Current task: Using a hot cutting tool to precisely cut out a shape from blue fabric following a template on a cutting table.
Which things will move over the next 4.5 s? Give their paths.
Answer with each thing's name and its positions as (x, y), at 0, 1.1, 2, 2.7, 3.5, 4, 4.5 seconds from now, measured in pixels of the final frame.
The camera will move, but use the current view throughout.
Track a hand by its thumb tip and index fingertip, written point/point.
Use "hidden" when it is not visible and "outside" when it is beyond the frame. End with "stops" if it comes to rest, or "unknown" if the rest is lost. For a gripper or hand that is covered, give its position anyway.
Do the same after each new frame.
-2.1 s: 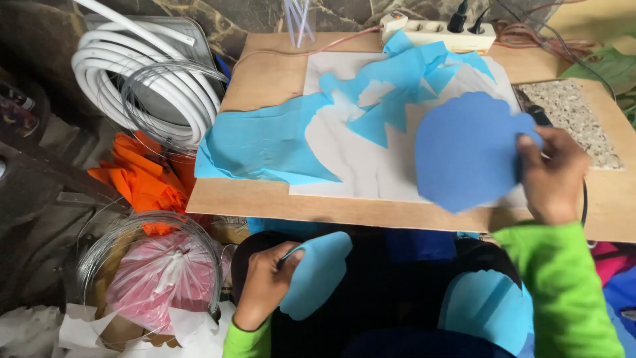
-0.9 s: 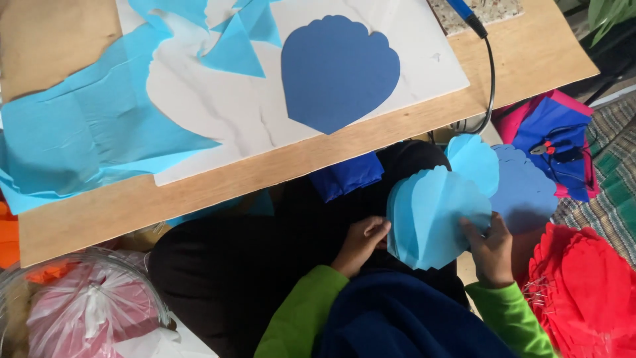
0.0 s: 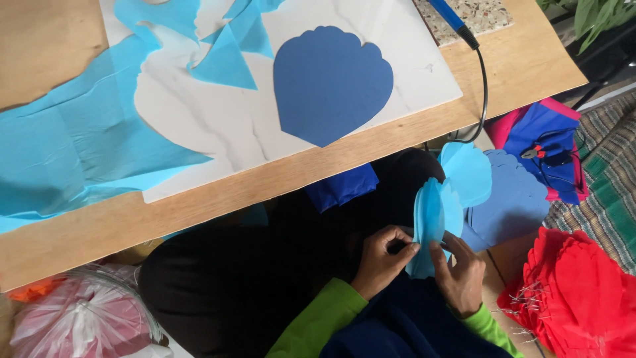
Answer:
light blue fabric sheet with cut-out scraps: (79, 139) (79, 139) (79, 139) (79, 139) (118, 127) (95, 135) (87, 172)
stack of light blue fabric petals: (433, 224) (426, 223) (422, 221) (399, 230) stops
left hand: (418, 246)/(413, 247) (399, 232)/(405, 226) (388, 231)/(375, 207) (216, 141)/(156, 115) (63, 222)/(70, 190) outside (91, 310)/(99, 321)
right hand: (434, 243)/(435, 236) (431, 236)/(447, 234) (403, 259)/(430, 209) (339, 151)/(326, 116) (130, 120)/(103, 91) (108, 89)/(85, 56) (90, 48)/(98, 30)

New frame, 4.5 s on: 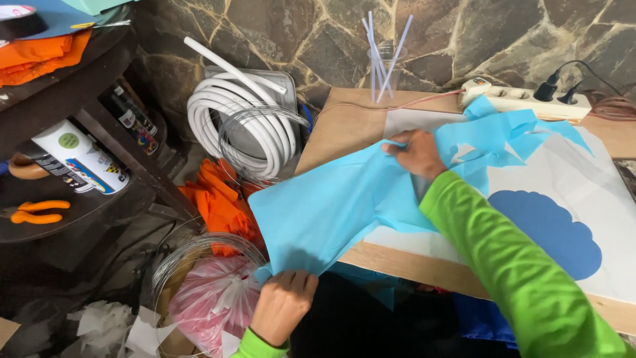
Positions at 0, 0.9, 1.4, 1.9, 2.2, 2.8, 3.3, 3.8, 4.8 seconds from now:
light blue fabric sheet with cut-out scraps: (338, 204) (389, 202) (399, 92) (380, 175) (414, 176) (422, 168) (419, 169) (434, 172) (434, 172)
left hand: (304, 282)/(306, 292) (300, 226)/(288, 220) (255, 78)/(239, 74) (256, 211)/(262, 186) (397, 197)/(405, 191) (425, 225)/(437, 195) (415, 213)/(432, 194) (404, 227)/(417, 193) (450, 222)/(455, 186)
right hand: (383, 147)/(388, 140) (437, 114)/(435, 118) (548, 43)/(554, 30) (482, 198)/(477, 201) (496, 217)/(475, 217) (461, 217)/(444, 213) (469, 233)/(450, 232) (477, 234)/(438, 225) (525, 299)/(526, 257)

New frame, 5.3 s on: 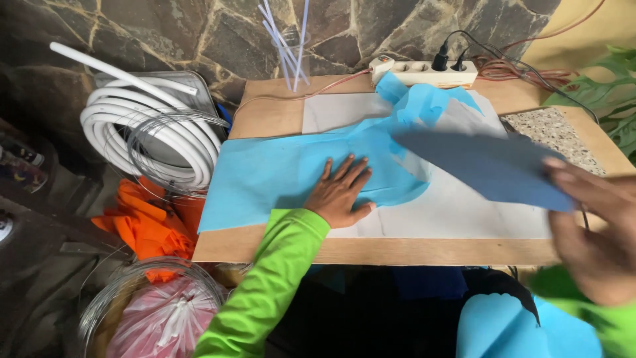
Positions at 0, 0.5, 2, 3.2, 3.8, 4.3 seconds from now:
dark blue petal template: (487, 169) (349, 166) (345, 169) (346, 163) stops
left hand: (372, 206)/(370, 170) (368, 210)/(351, 202) (363, 229)/(353, 213) (356, 223)/(346, 200) (340, 230)/(341, 190) (341, 226)/(340, 198)
right hand: (557, 192)/(557, 171) (395, 179)/(391, 183) (382, 200)/(355, 190) (379, 199)/(368, 179) stops

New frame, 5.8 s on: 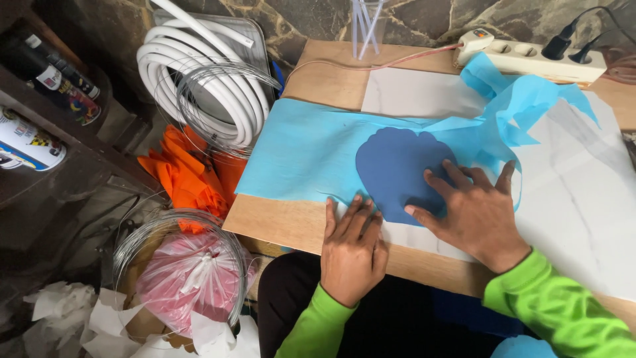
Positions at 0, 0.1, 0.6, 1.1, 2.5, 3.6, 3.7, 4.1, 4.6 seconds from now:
right hand: (406, 209)/(429, 176) (405, 210)/(430, 178) (398, 210)/(397, 170) (395, 213)/(398, 172) (407, 211)/(409, 173) (421, 191)/(422, 161) (421, 191)/(422, 161) (421, 193)/(414, 166) (410, 206)/(417, 167)

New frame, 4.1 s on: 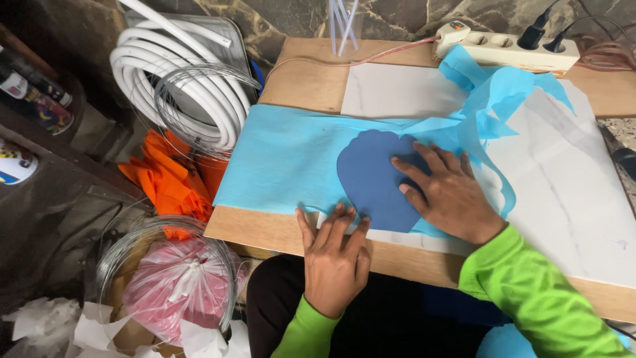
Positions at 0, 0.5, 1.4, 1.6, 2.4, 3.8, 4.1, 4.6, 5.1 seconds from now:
dark blue petal template: (384, 179) (384, 182) (383, 181) (383, 182) (384, 182) (396, 183) stops
left hand: (359, 243)/(369, 221) (360, 245)/(369, 221) (358, 245)/(368, 221) (358, 246)/(366, 221) (389, 216)/(393, 164) (396, 233)/(405, 178) (396, 231)/(401, 180) (380, 191)/(387, 163) (386, 196)/(388, 159)
right hand: (403, 189)/(395, 162) (392, 203)/(397, 163) (392, 203)/(397, 162) (392, 202)/(398, 163) (394, 199)/(395, 166) (457, 256)/(445, 216) (427, 211)/(415, 189) (387, 205)/(390, 169) (396, 206)/(395, 172)

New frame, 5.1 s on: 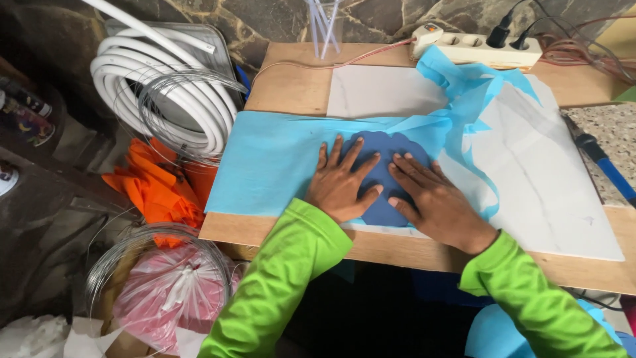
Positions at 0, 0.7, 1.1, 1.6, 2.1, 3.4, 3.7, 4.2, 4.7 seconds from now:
left hand: (379, 191)/(378, 155) (381, 193)/(381, 156) (382, 194)/(382, 157) (390, 214)/(387, 160) (391, 214)/(387, 161) (391, 217)/(409, 175) (392, 216)/(409, 175) (393, 217)/(410, 174) (396, 213)/(406, 177)
right hand: (389, 199)/(386, 167) (392, 202)/(391, 172) (393, 201)/(392, 173) (395, 204)/(392, 170) (396, 209)/(391, 169) (441, 244)/(429, 219) (442, 237)/(429, 232) (463, 239)/(439, 227) (423, 226)/(422, 229)

